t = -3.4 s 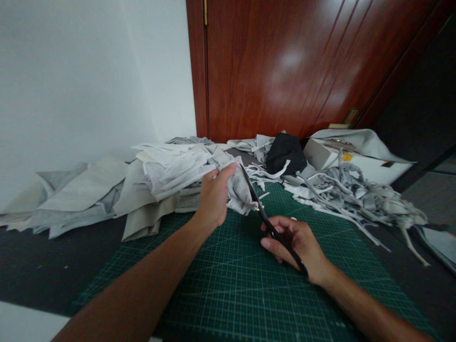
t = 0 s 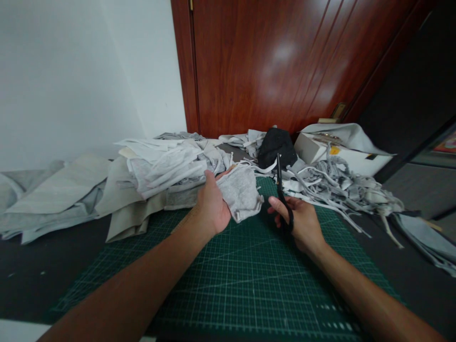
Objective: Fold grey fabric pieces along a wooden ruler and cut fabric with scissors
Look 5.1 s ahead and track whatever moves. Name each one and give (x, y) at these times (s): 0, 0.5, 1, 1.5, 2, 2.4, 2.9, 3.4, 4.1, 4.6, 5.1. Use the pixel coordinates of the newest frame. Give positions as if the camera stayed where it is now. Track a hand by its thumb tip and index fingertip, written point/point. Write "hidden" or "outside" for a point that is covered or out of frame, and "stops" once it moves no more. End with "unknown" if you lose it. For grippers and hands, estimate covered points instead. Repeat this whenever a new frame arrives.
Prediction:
black scissors: (281, 193) (283, 194) (293, 188) (284, 190) (278, 194) (277, 193) (279, 192) (263, 200) (255, 206) (254, 209) (254, 210)
small grey fabric piece: (240, 192) (250, 194) (258, 209) (258, 209) (248, 197) (250, 199) (250, 198) (216, 168) (209, 165) (207, 160) (208, 159)
left hand: (209, 169)/(235, 167) (235, 172)/(249, 171) (226, 170)/(281, 208) (277, 223)/(277, 211) (269, 203)/(260, 189) (271, 206)/(262, 190) (271, 216)/(268, 195) (242, 176)/(230, 162) (238, 168)/(220, 154) (234, 163)/(218, 163) (233, 162)/(219, 161)
right hand: (266, 196)/(271, 207) (265, 205)/(274, 200) (281, 202)/(283, 194) (271, 210)/(276, 199) (261, 216)/(271, 202) (265, 212)/(271, 201) (265, 210)/(271, 201) (252, 226)/(259, 214) (249, 236)/(252, 222) (247, 241)/(250, 225) (249, 238)/(250, 225)

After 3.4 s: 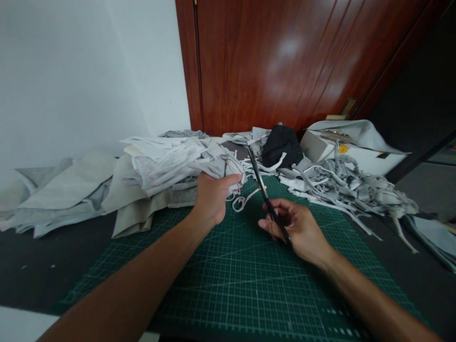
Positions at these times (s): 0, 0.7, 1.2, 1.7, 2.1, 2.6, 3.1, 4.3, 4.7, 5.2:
black scissors: (267, 199) (259, 205) (258, 208) (257, 209) (259, 206) (260, 207) stops
small grey fabric piece: (219, 166) (213, 162) (211, 158) (211, 157) (212, 157) (211, 158) (211, 158) (211, 158) (211, 159) (214, 161)
left hand: (246, 174)/(234, 160) (242, 166)/(223, 152) (237, 160)/(222, 161) (237, 160)/(222, 158) (240, 160)/(226, 155) (241, 166)/(225, 150) (241, 167)/(227, 151) (241, 167)/(225, 151) (244, 167)/(227, 151) (247, 170)/(233, 151)
right hand: (256, 226)/(263, 213) (253, 236)/(256, 221) (251, 241)/(254, 224) (253, 238)/(254, 224) (254, 232)/(255, 221) (255, 232)/(255, 220) (254, 237)/(258, 223) (254, 234)/(259, 227) (252, 234)/(257, 225) (253, 237)/(258, 223)

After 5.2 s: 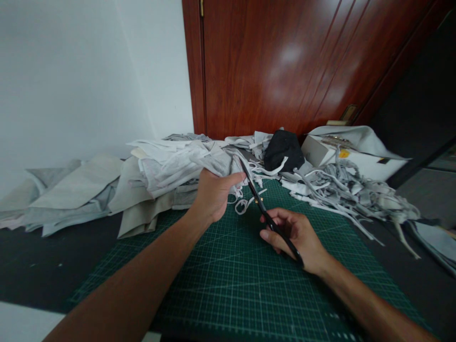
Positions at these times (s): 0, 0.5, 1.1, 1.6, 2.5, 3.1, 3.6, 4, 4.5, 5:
left hand: (252, 173)/(238, 154) (254, 175)/(240, 159) (242, 167)/(223, 150) (249, 173)/(230, 149) (243, 169)/(226, 152) (241, 169)/(223, 149) (241, 169)/(221, 149) (239, 166)/(221, 149) (248, 176)/(234, 155) (245, 169)/(236, 156)

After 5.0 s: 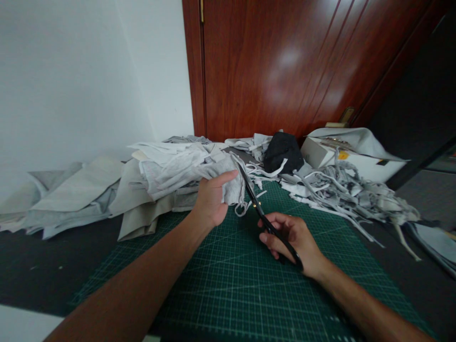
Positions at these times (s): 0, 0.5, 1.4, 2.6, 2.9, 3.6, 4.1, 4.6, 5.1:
small grey fabric piece: (222, 169) (221, 169) (221, 169) (224, 172) (227, 175) (227, 175) (230, 178) stops
left hand: (244, 171)/(235, 158) (243, 178)/(229, 159) (242, 177)/(229, 157) (245, 180)/(232, 158) (248, 183)/(237, 162) (250, 183)/(240, 162) (252, 188)/(244, 165) stops

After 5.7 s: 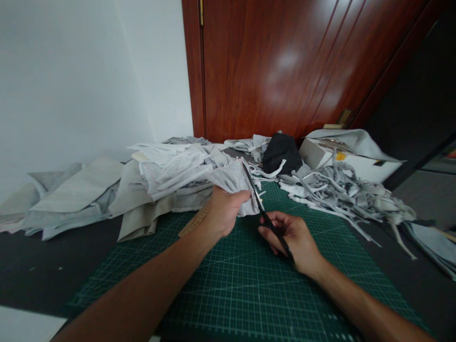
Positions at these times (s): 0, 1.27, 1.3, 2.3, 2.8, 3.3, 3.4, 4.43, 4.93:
small grey fabric piece: (233, 181) (230, 179) (230, 179) (228, 180) (228, 180) (230, 182) (230, 183) (230, 184) (234, 190)
left hand: (254, 191)/(247, 169) (248, 181)/(239, 174) (248, 181)/(239, 174) (241, 174)/(233, 170) (242, 175)/(234, 169) (244, 176)/(236, 172) (244, 174)/(235, 170) (247, 176)/(240, 173) (251, 179)/(242, 174)
right hand: (253, 229)/(259, 226) (252, 232)/(258, 225) (253, 231)/(258, 225) (250, 241)/(257, 229) (250, 241)/(257, 229) (250, 239)/(257, 230) (250, 239)/(258, 230) (249, 238)/(257, 229) (252, 235)/(258, 230)

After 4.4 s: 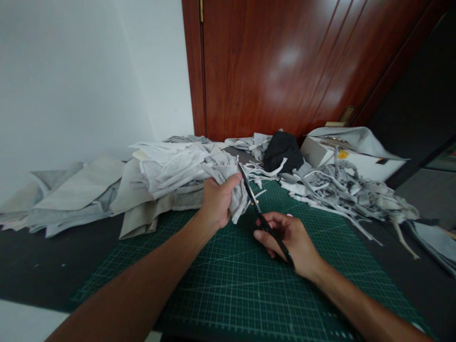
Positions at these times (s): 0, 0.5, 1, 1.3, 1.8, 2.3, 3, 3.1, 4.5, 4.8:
black scissors: (261, 217) (263, 217) (264, 214) (263, 204) (262, 194) (268, 187) (288, 201) (289, 202) (296, 207) (296, 207)
small grey fabric piece: (230, 182) (234, 188) (236, 186) (237, 185) (243, 192) (244, 195) (252, 205) (252, 202) (265, 210) (269, 204)
left hand: (247, 174)/(240, 171) (251, 177)/(242, 172) (252, 178)/(243, 177) (254, 179)/(244, 173) (258, 185)/(249, 175) (261, 190)/(251, 176) (252, 180)/(262, 185) (249, 180)/(260, 183) (271, 191)/(273, 193) (264, 190)/(262, 190)
right hand: (249, 236)/(257, 228) (252, 233)/(258, 228) (250, 229)/(257, 226) (253, 223)/(259, 218) (256, 218)/(261, 211) (263, 209)/(268, 200) (290, 220)/(294, 210) (291, 221)/(296, 212) (276, 204)/(282, 207) (290, 193)/(291, 194)

